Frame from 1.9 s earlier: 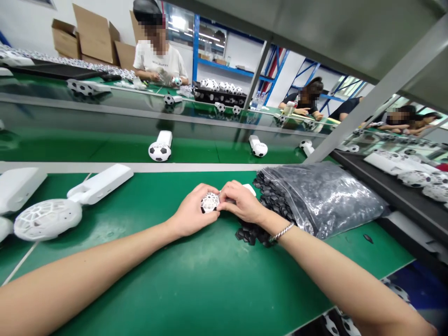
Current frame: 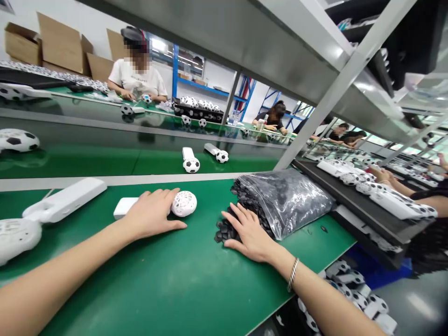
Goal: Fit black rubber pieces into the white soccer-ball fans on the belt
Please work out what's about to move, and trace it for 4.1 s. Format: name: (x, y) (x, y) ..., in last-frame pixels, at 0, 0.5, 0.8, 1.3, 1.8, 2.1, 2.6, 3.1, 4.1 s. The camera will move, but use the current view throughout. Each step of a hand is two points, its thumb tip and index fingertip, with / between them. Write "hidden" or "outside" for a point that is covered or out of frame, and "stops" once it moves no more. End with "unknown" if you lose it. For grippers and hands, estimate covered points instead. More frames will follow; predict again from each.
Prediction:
white soccer-ball fan: (175, 203) (176, 204) (177, 204) (178, 207) (182, 213) (183, 212) (185, 210) (176, 208) (179, 208)
black rubber pentagon piece: hidden hidden hidden hidden (198, 210) (191, 218) (190, 214) (177, 216) (175, 216)
left hand: (185, 220)/(180, 191) (193, 214)/(178, 201) (194, 214)/(180, 198) (192, 216)/(182, 196) (195, 220)/(189, 192) (197, 224)/(190, 194) (197, 220)/(191, 203) (167, 211)/(190, 196) (197, 224)/(192, 199)
right hand: (226, 244)/(223, 213) (207, 204)/(208, 198) (199, 210)/(198, 207) (207, 210)/(206, 211) (201, 210)/(196, 209) (195, 218)/(189, 218) (193, 217)/(190, 199) (203, 206)/(199, 206) (194, 217)/(192, 217)

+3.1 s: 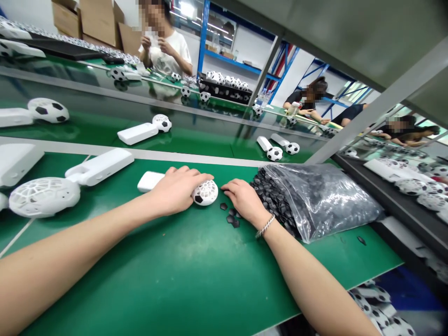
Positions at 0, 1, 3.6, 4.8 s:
white soccer-ball fan: (199, 191) (202, 191) (207, 194) (208, 190)
left hand: (189, 192)/(213, 180) (220, 212)/(216, 184) (212, 221)/(216, 195) (215, 210)/(219, 191)
right hand: (225, 192)/(221, 191) (217, 204)/(215, 203) (214, 206)/(219, 206) (213, 203)/(221, 207)

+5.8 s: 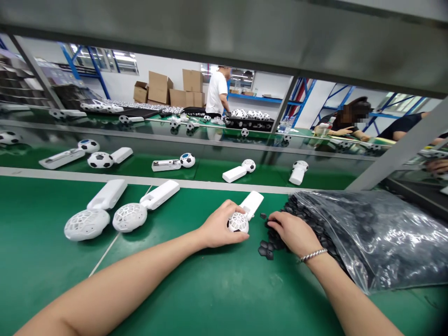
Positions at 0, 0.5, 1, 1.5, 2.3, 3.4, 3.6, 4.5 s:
soccer-ball fan with blue center and open handle: (177, 163) (177, 163) (177, 163) (177, 163) (177, 163) (254, 170) (245, 196) (223, 206)
black rubber pentagon piece: hidden (261, 220) (257, 221) (248, 225) (244, 225) hidden hidden hidden
left hand: (247, 237)/(246, 215) (241, 232)/(247, 213) (241, 230)/(246, 213) (239, 229)/(247, 214) (245, 229)/(247, 214) (244, 178)/(241, 170) (233, 204)/(233, 189) (226, 213)/(227, 193)
right hand: (271, 221)/(269, 222) (263, 222)/(265, 222) (261, 222)/(258, 218) (253, 229)/(247, 228) (247, 226)/(250, 217) (257, 227)/(253, 218) (256, 228)/(252, 226) (263, 217)/(258, 216)

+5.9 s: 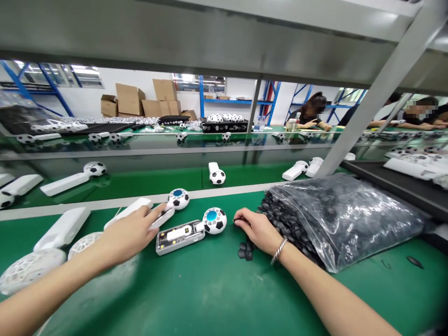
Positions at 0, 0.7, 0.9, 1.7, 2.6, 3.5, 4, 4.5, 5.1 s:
soccer-ball fan with blue center and open handle: (197, 230) (207, 230) (208, 221) (215, 227) (217, 225) (228, 226) (219, 221) stops
soccer-ball fan with blue center and open handle: (168, 208) (144, 231) stops
black rubber pentagon piece: hidden (236, 218) (235, 216) (222, 236) (223, 234) (227, 232) (213, 227) (213, 225) hidden
black rubber pentagon piece: hidden hidden hidden hidden hidden hidden (235, 225) (226, 231) (220, 232)
left hand: (156, 223)/(166, 202) (210, 245)/(214, 214) (205, 231)/(206, 217) (228, 243)/(224, 214) (226, 239)/(225, 214) (219, 227)/(235, 215) (230, 243)/(227, 210) (231, 239)/(228, 212) (224, 241)/(231, 214)
right hand: (237, 221)/(235, 221) (237, 219)/(236, 220) (239, 216)/(238, 217) (226, 238)/(230, 237) (225, 237)/(233, 225) (246, 216)/(241, 214) (239, 226)/(236, 227) (229, 231)/(232, 224) (245, 228)/(244, 226)

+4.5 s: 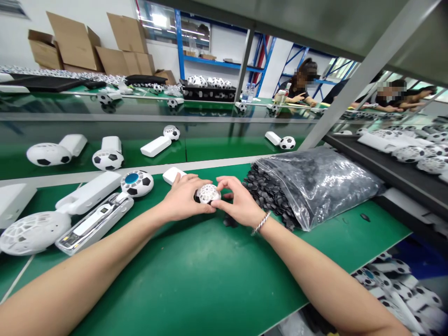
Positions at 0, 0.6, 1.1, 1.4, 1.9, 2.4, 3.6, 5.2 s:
black rubber pentagon piece: (211, 203) (205, 204) (193, 201) hidden hidden hidden hidden hidden
left hand: (216, 210)/(213, 184) (209, 212)/(217, 186) (205, 212)/(217, 191) (204, 212)/(216, 190) (207, 209)/(219, 190) (210, 209)/(218, 189) stops
right hand: (214, 203)/(218, 195) (230, 199)/(229, 197) (225, 196)/(223, 193) (219, 200)/(214, 200) (224, 197)/(216, 193) (219, 201)/(216, 202) (242, 189)/(242, 188) (215, 204)/(216, 206)

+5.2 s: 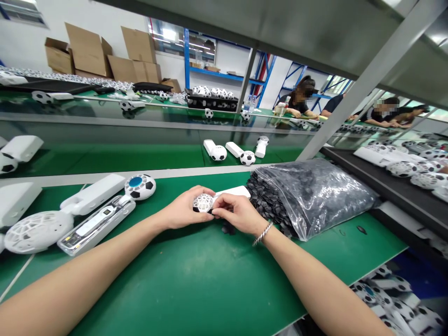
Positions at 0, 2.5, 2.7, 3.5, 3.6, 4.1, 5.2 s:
soccer-ball fan with blue center and open handle: (209, 202) (248, 146) stops
white soccer-ball fan: (15, 155) (144, 195) (116, 205) stops
white soccer-ball fan: hidden (62, 148) (62, 148) (88, 133) (102, 141) (204, 226) (205, 208)
left hand: (212, 216)/(216, 197) (139, 225)/(162, 204) (125, 237)/(139, 199) (110, 142)/(89, 134) (126, 155)/(104, 135) (215, 262)/(220, 212) (217, 220)/(211, 191)

